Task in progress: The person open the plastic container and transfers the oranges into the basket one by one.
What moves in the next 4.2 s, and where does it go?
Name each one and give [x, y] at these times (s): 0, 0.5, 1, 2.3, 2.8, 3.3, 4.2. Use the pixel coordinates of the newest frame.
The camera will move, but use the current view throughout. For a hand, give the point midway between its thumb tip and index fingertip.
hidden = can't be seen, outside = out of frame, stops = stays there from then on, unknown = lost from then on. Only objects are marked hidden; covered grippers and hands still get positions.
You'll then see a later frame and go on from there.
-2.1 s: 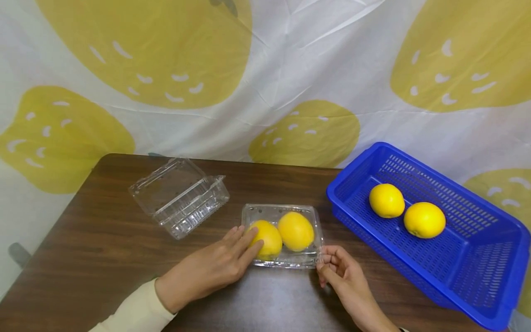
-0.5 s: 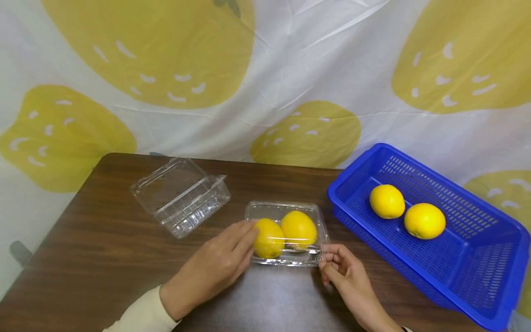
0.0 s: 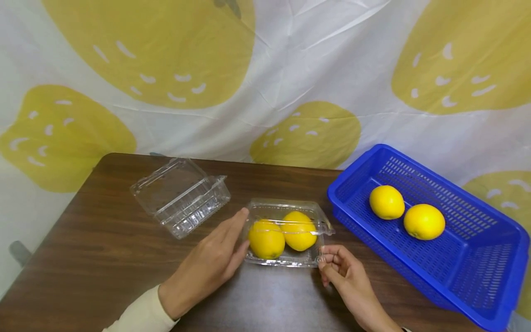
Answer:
clear plastic clamshell container: [285, 233] [285, 233] [284, 234] [285, 224] [284, 219] stops
left hand: [252, 225] [249, 230] [253, 223] [254, 214] [253, 228] [253, 234] [253, 237]

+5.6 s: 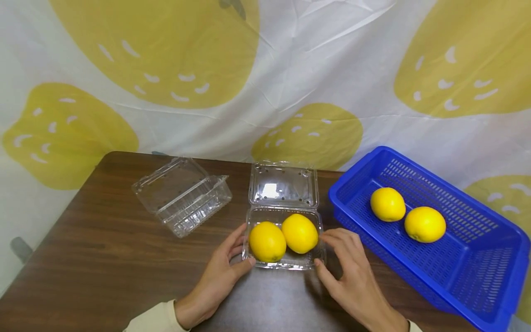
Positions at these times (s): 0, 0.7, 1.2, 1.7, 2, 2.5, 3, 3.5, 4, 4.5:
yellow orange: [267, 242] [267, 242] [267, 242] [267, 242] [267, 242] [266, 240] [266, 240] [266, 240] [266, 237] [272, 227]
right hand: [318, 245] [297, 240] [284, 238] [277, 237] [272, 235] [270, 235] [270, 235] [269, 236] [269, 233] [275, 225]

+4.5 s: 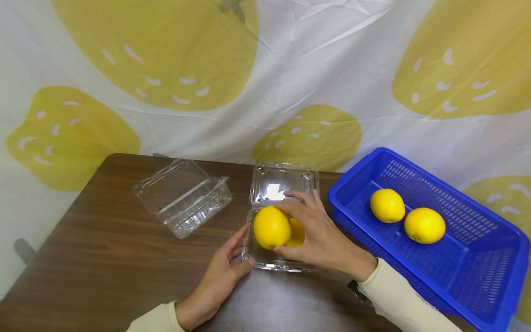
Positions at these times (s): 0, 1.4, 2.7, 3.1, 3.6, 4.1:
yellow orange: [272, 228] [311, 208] [364, 186] [368, 192] [363, 201] [360, 207]
right hand: [275, 225] [313, 207] [364, 186] [368, 190] [362, 200] [360, 204]

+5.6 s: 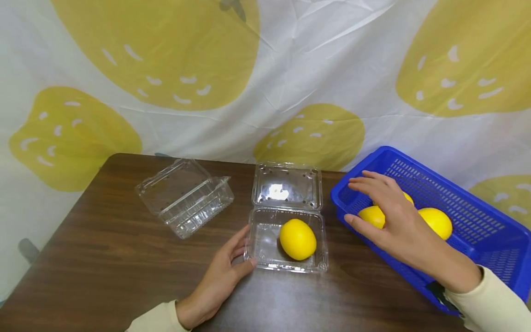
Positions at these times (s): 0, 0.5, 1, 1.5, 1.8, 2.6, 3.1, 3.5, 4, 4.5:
yellow orange: [298, 239] [298, 239] [298, 239] [298, 239] [298, 238] [297, 240] [308, 236] [327, 218] [352, 196] [374, 184]
right hand: [345, 202] [321, 220] [307, 235] [302, 238] [298, 235] [295, 237] [307, 232] [326, 217] [351, 196] [371, 181]

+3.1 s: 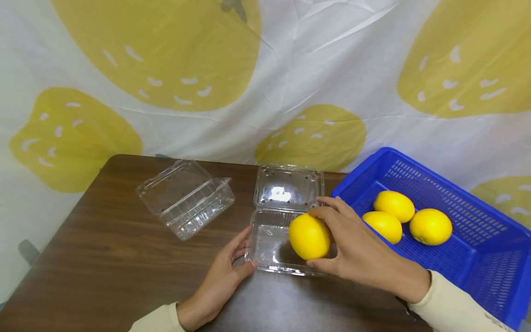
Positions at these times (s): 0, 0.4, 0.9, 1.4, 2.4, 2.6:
yellow orange: [309, 237] [329, 219] [354, 198] [375, 185] [400, 175] [397, 175]
right hand: [308, 234] [328, 218] [352, 198] [373, 183] [397, 172] [395, 172]

